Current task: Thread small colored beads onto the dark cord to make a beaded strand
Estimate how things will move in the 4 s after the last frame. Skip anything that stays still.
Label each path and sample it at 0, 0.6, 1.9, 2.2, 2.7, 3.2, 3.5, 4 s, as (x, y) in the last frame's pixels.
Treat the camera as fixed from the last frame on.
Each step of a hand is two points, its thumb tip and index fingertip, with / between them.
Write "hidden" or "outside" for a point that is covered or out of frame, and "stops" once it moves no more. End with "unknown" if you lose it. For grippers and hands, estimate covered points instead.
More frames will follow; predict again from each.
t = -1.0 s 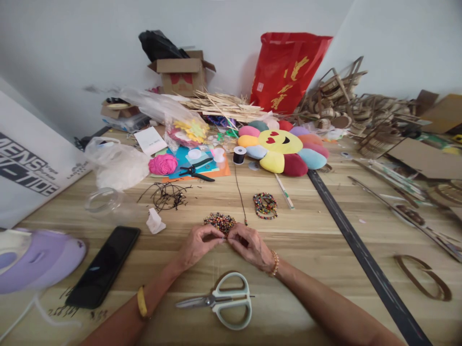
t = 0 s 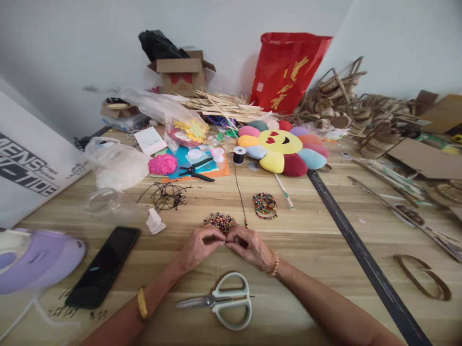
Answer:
dark cord strung with colored beads: (226, 241) (226, 242) (241, 245) (241, 241) (237, 233) (235, 262) (231, 257) (228, 261)
left hand: (224, 242)/(226, 243) (225, 244)/(223, 246) (230, 244)/(223, 248) (227, 243)/(221, 246) (226, 246)/(218, 248) (231, 252)/(223, 251) (230, 255)/(228, 254) (230, 257)/(227, 255)
right hand: (227, 244)/(229, 246) (229, 243)/(231, 244) (250, 217)/(243, 215) (246, 214)/(244, 217) (249, 221)/(249, 224) (244, 255)/(244, 260) (234, 261)/(229, 263) (228, 255)/(226, 258)

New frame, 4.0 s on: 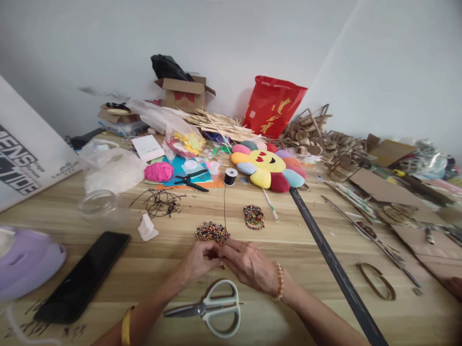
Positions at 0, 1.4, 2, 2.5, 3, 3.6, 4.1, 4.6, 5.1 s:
dark cord strung with colored beads: (222, 265) (213, 277) (219, 288) (220, 291) (221, 294) (220, 295) (219, 295) (219, 293) (218, 291)
left hand: (223, 262)/(221, 261) (223, 270)/(212, 278) (218, 303)/(206, 306) unknown
right hand: (224, 259)/(222, 262) (240, 169)/(242, 170) (230, 188)/(230, 183) (230, 174)/(238, 167) (228, 183)/(232, 182) (224, 180)/(225, 179) (229, 182)/(230, 185) (236, 180)/(237, 185) (229, 162)/(228, 167)

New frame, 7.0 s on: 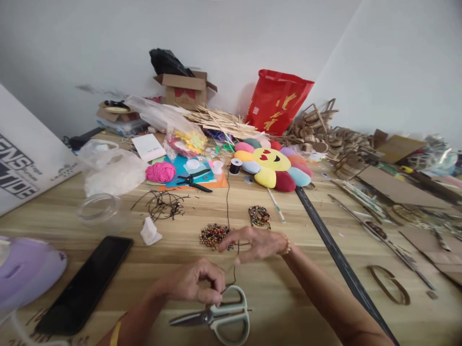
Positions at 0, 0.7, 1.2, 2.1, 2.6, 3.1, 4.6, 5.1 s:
dark cord strung with colored beads: (214, 301) (209, 284) (211, 280) (211, 273) (217, 273) (227, 275) (224, 276) (221, 280)
left hand: (225, 304)/(211, 308) (214, 280)/(206, 291) (222, 273)/(213, 283) (224, 261)/(218, 269) (234, 265)/(225, 271) (241, 267)/(235, 271) (238, 263)/(230, 267) (234, 264)/(228, 268)
right hand: (234, 266)/(220, 253) (279, 261)/(275, 262) (306, 269)/(299, 271) (289, 298)/(285, 305) (243, 270)/(234, 250) (242, 272)/(240, 265) (243, 251)/(242, 254) (237, 263)/(228, 260)

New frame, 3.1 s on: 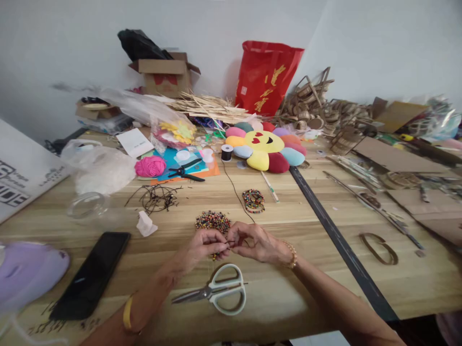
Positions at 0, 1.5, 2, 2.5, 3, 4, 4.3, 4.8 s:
left hand: (230, 247)/(227, 251) (230, 244)/(223, 248) (227, 245)/(223, 249) (225, 245)/(225, 248) (229, 243)/(226, 246) (212, 242)/(212, 248) (209, 246)/(209, 249) (206, 242)/(208, 247)
right hand: (231, 251)/(230, 245) (234, 233)/(234, 236) (228, 244)/(221, 242) (229, 241)/(228, 245) (229, 239)/(229, 243) (228, 241)/(228, 245) stops

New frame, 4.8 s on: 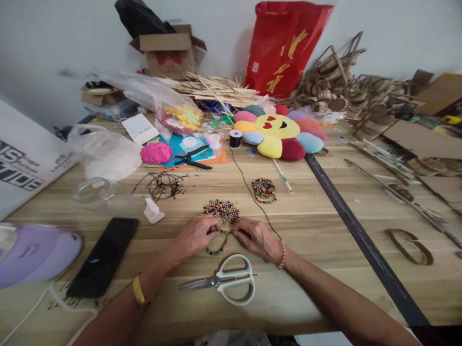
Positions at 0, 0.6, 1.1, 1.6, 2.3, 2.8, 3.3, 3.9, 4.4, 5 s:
left hand: (213, 232)/(215, 237) (214, 229)/(221, 232) (214, 229)/(221, 231) (216, 230)/(223, 231) (217, 229)/(220, 233) (216, 230)/(220, 233) (217, 229)/(219, 232) (218, 230)/(220, 232) (216, 233)/(221, 232) (214, 233)/(215, 234)

